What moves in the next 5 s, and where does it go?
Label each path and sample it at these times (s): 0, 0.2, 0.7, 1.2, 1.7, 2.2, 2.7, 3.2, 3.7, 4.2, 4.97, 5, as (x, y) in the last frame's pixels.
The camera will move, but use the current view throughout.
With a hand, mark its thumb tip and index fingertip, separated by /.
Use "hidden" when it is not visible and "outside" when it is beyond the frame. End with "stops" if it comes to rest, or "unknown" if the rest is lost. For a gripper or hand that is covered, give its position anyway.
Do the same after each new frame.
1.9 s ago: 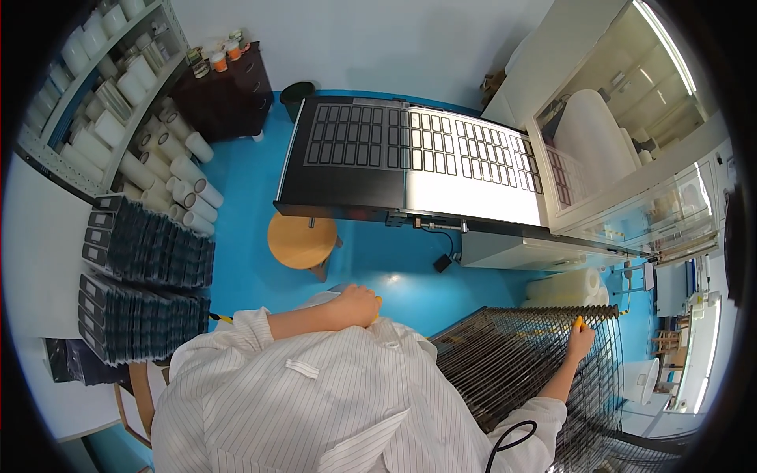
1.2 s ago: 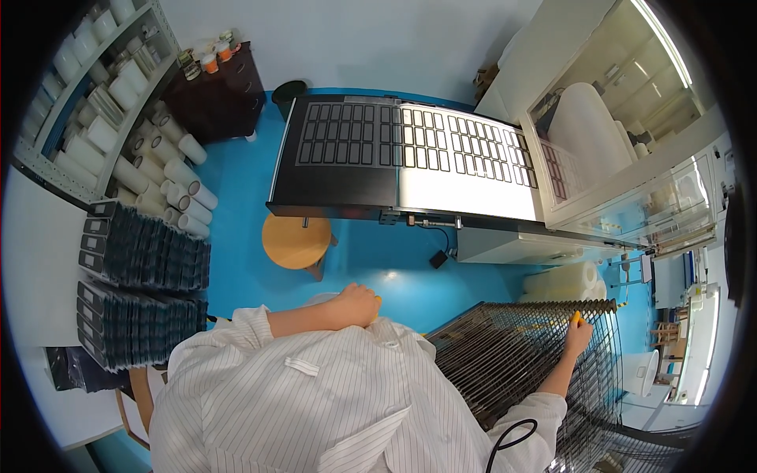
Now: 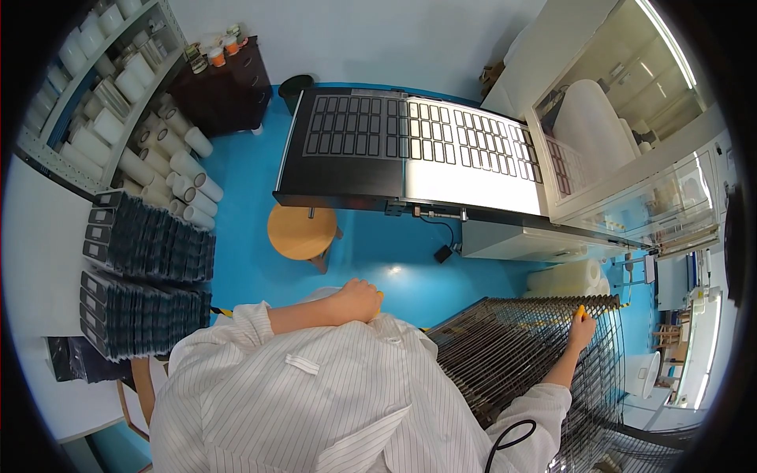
left hand: (371, 310)/(372, 301) (369, 310)/(371, 301) (367, 309)/(369, 301) (368, 306)/(369, 298) (366, 297)/(367, 290) (372, 295)/(374, 287) (372, 292)/(377, 281) (382, 283)/(384, 274) (382, 287)/(383, 278) (381, 291)/(383, 279) (374, 297)/(379, 285) (374, 297)/(380, 285)

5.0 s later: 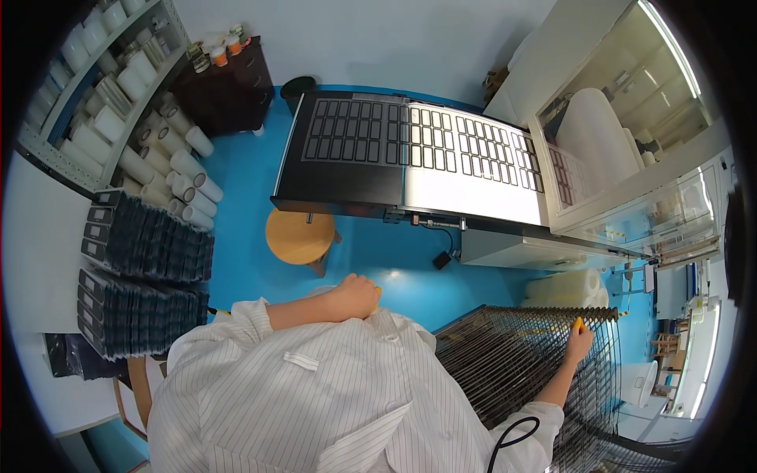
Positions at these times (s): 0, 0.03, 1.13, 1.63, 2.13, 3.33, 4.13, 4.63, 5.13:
left hand: (370, 307)/(375, 294) (370, 307)/(376, 294) (368, 306)/(371, 293) (367, 303)/(368, 295) (368, 303)/(369, 294) (368, 307)/(372, 295) (361, 314)/(366, 301) (358, 318)/(362, 305) (356, 313)/(358, 304)

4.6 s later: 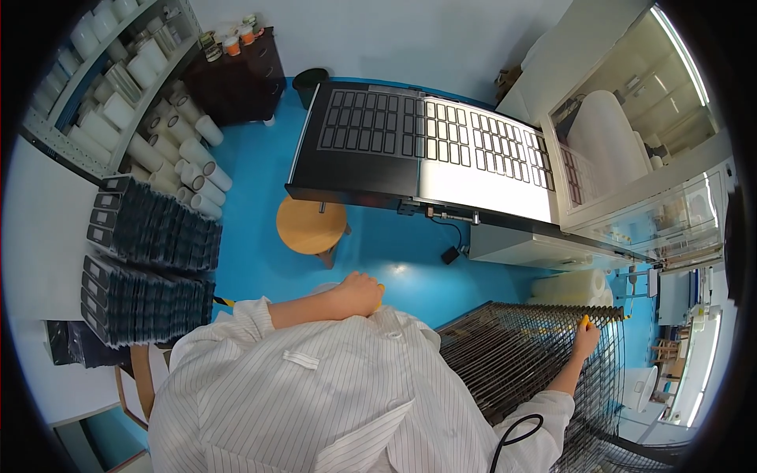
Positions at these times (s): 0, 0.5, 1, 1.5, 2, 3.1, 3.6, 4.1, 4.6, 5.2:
left hand: (372, 307)/(376, 294) (370, 302)/(372, 293) (373, 302)/(377, 290) (373, 301)/(380, 288) (378, 303)/(384, 289) (374, 305)/(385, 301) (375, 305)/(386, 301) (374, 304)/(380, 291) (372, 307)/(374, 295) (411, 317)/(427, 319)

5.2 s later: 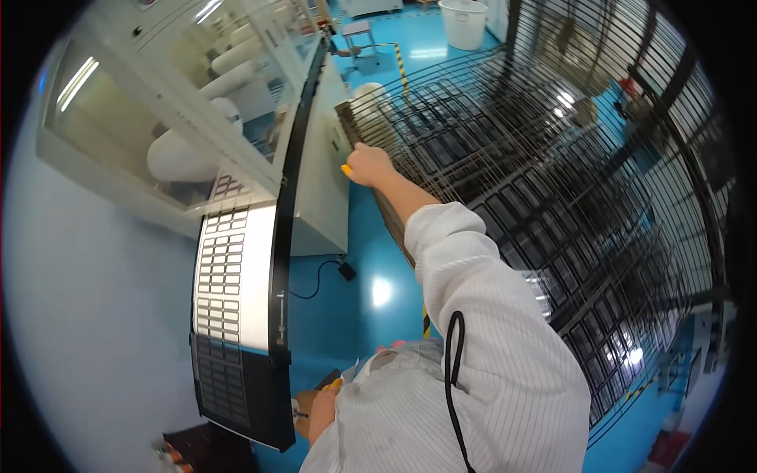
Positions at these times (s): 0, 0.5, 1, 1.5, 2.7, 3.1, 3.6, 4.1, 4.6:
left hand: (341, 401)/(342, 389) (325, 346)/(325, 338) (296, 275)/(295, 267) (212, 179)/(205, 163) (196, 105)/(172, 102) (195, 96)/(174, 97) (194, 103)/(176, 107) (200, 57)/(178, 55) (222, 47)/(208, 40)
right hand: (347, 171)/(358, 168) (351, 172)/(364, 169) (352, 178)/(364, 174) (283, 73)/(276, 55) outside outside outside outside (387, 37)/(396, 28)

